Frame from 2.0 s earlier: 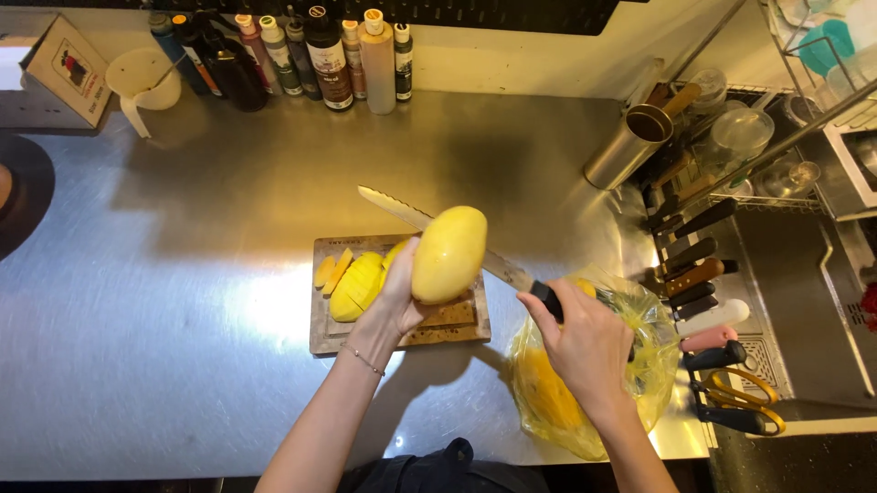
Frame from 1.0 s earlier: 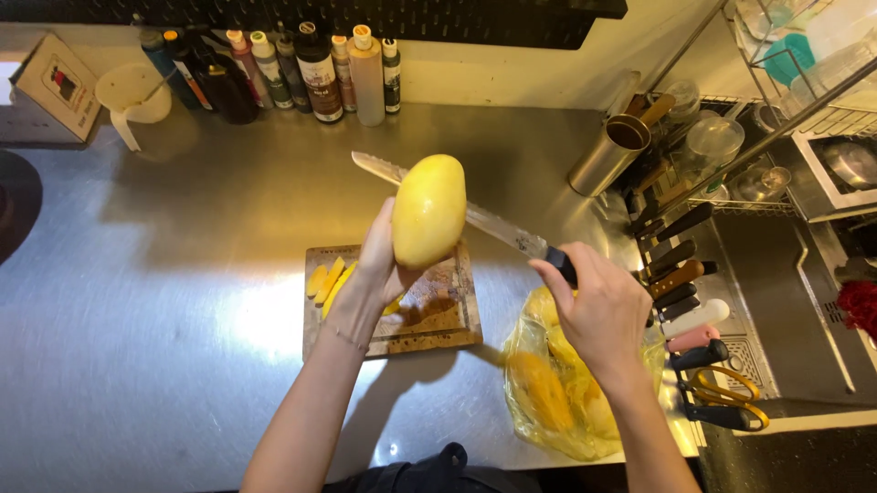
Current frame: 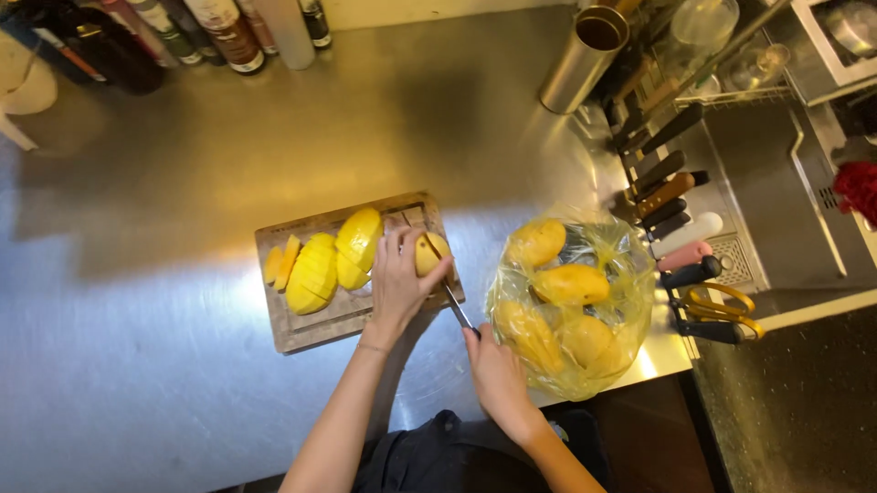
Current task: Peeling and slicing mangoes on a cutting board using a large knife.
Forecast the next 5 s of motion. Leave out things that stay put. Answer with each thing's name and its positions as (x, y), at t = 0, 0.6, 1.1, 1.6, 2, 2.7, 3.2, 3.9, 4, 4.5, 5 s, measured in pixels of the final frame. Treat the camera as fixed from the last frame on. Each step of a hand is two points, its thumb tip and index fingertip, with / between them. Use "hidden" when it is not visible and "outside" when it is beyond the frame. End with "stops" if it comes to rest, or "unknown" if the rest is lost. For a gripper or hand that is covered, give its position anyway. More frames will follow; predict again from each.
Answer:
large serrated knife with black handle: (451, 296) (436, 267) (440, 281) (436, 288) (482, 323) (594, 236) (593, 245) (461, 215) (432, 221) (354, 259) (344, 285)
yellow mango: (426, 255) (425, 234) (423, 233) (425, 240) (412, 247) (492, 190) (528, 199) stops
mango cheek piece: hidden hidden hidden hidden (487, 224) (487, 224) (488, 226) (449, 255) (441, 263) (410, 258) (401, 266)
left hand: (446, 257)/(418, 230) (439, 228)/(416, 215) (438, 223)/(414, 209) (444, 234)/(421, 216) (434, 245)/(402, 221) (499, 217)/(469, 180) (480, 235)/(485, 195) (429, 243)/(445, 235) (419, 251)/(435, 238) (398, 239)/(420, 227) (376, 225)/(409, 212)
right hand: (466, 332)/(481, 342) (441, 292)/(459, 302) (447, 310)/(465, 319) (444, 315)/(460, 321) (511, 379)/(520, 379) (579, 292)/(550, 302) (578, 297)/(558, 279) (516, 301)/(507, 265) (495, 303)/(487, 262) (453, 324)/(446, 273) (439, 333)/(442, 281)

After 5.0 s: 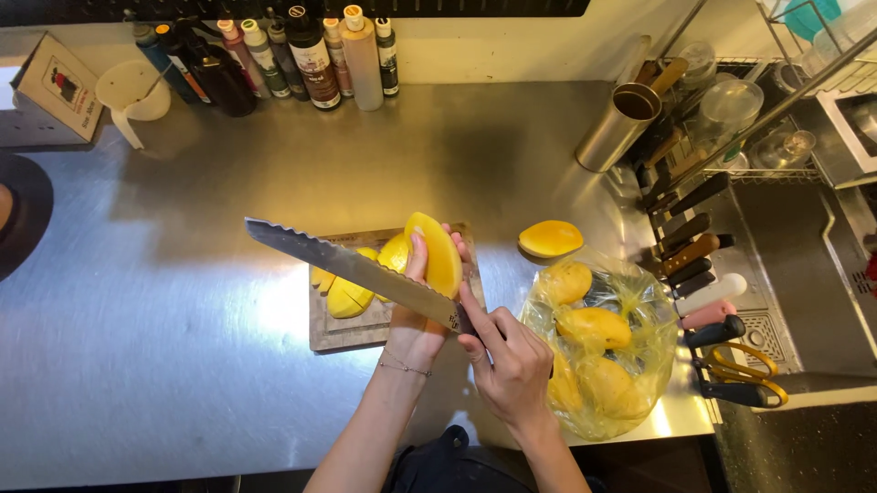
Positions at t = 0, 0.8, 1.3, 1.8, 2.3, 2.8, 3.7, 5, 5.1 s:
large serrated knife with black handle: (381, 279) (386, 259) (397, 250) (395, 240) (409, 220) (420, 203) (432, 243) (329, 301) (331, 301)
mango cheek piece: (436, 255) (443, 262) (453, 270) (461, 282) (474, 301) (463, 313) (360, 283) (369, 273) (370, 274)
left hand: (412, 236)/(441, 228) (413, 240)/(451, 244) (428, 242)/(458, 233) (444, 245)/(480, 244) (466, 264)/(497, 254) (467, 271)/(499, 250) (345, 251)/(384, 251) (345, 244)/(372, 226) (348, 244)/(376, 226)
right hand: (457, 332)/(464, 286) (463, 324)/(468, 282) (470, 315)/(473, 270) (479, 309)/(484, 262) (494, 299)/(499, 251) (503, 293)/(496, 254) (475, 298)/(459, 274) (406, 346)/(396, 308) (407, 345)/(399, 306)

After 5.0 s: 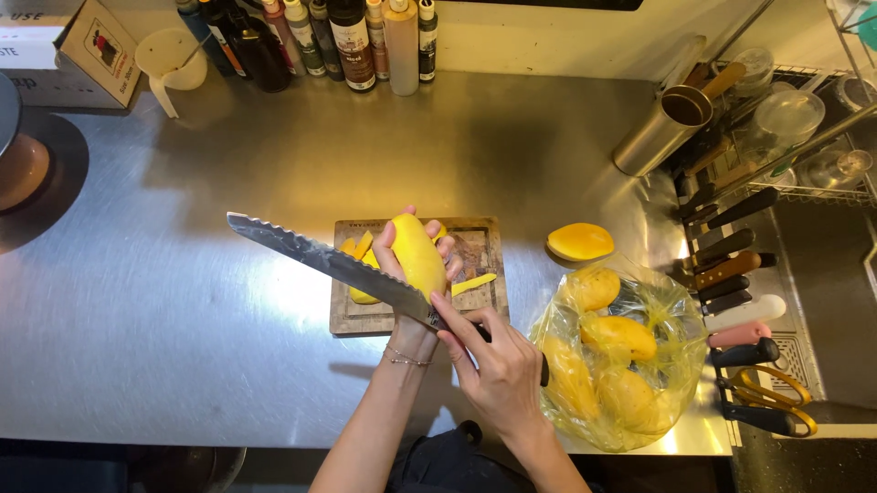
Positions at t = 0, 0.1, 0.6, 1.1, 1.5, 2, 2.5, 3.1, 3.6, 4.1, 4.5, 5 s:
large serrated knife with black handle: (370, 281) (373, 281) (383, 274) (389, 257) (403, 238) (422, 216) (402, 238) (424, 223) (463, 198) (376, 273) stops
mango cheek piece: (418, 257) (421, 258) (431, 263) (441, 271) (447, 276) (458, 288) (464, 291) (473, 295) (388, 275) (402, 258) (412, 260) (418, 257)
left hand: (387, 225)/(413, 209) (390, 226)/(418, 210) (404, 227)/(437, 213) (415, 230)/(454, 216) (413, 234)/(466, 221) (440, 244)/(487, 226) (447, 280)/(480, 274) (468, 287)/(486, 269) (387, 251)/(422, 238) (367, 242)/(396, 232) (374, 239)/(413, 240) (382, 237)/(412, 224)
right hand: (443, 333)/(436, 295) (444, 333)/(440, 293) (455, 323)/(451, 280) (466, 307)/(462, 263) (474, 292)/(471, 246) (492, 281)/(492, 236) (503, 301)/(507, 245) (519, 298)/(513, 258) (513, 282)/(505, 255) (452, 324)/(448, 279) (441, 326)/(432, 283) (448, 324)/(442, 288)

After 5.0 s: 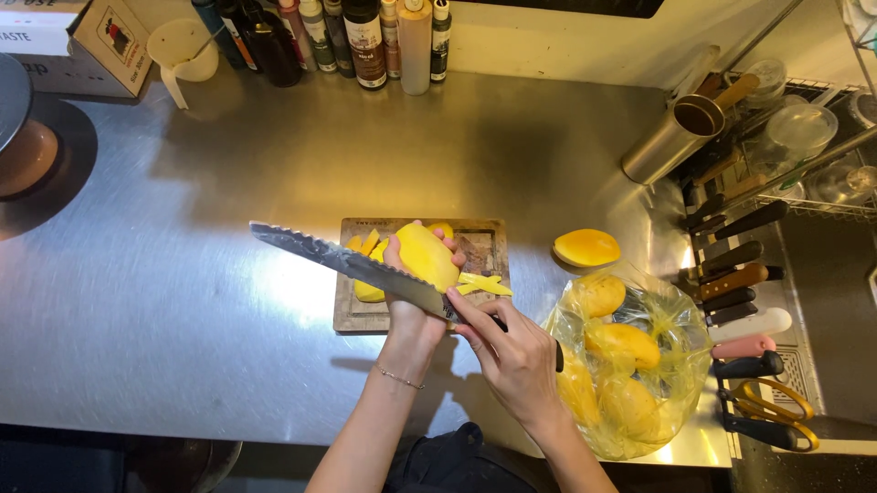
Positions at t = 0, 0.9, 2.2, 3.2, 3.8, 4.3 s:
large serrated knife with black handle: (386, 279) (395, 271) (413, 244) (445, 186) (375, 295) (383, 281)
mango cheek piece: (426, 259) (444, 257) (464, 279) (476, 301) (411, 251) (421, 252)
left hand: (390, 237)/(421, 225) (408, 223)/(448, 205) (434, 238)/(486, 224) (458, 252)/(498, 257) (379, 223)/(408, 209) (394, 224)/(420, 209)
right hand: (456, 329)/(451, 292) (475, 318)/(471, 269) (496, 298)/(490, 248) (523, 265)/(524, 231) (453, 328)/(452, 279) (453, 323)/(448, 280)

